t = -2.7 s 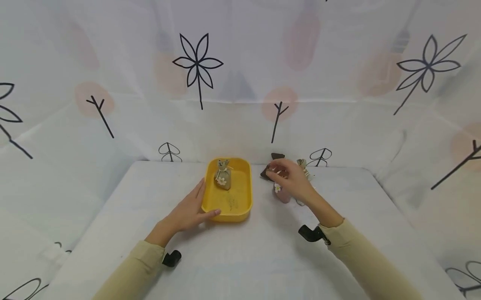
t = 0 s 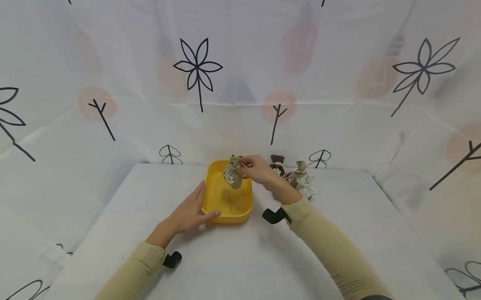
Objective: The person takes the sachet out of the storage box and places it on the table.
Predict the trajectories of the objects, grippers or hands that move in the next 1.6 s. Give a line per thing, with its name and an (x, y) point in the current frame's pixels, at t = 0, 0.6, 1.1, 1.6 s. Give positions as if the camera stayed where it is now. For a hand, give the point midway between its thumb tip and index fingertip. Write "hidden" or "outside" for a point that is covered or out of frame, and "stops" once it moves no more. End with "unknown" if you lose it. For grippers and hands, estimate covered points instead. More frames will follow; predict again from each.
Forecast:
beige burlap sachet with white flower: (233, 175) (265, 189) (276, 203) (276, 208)
right hand: (243, 169) (277, 186) (290, 200) (289, 206)

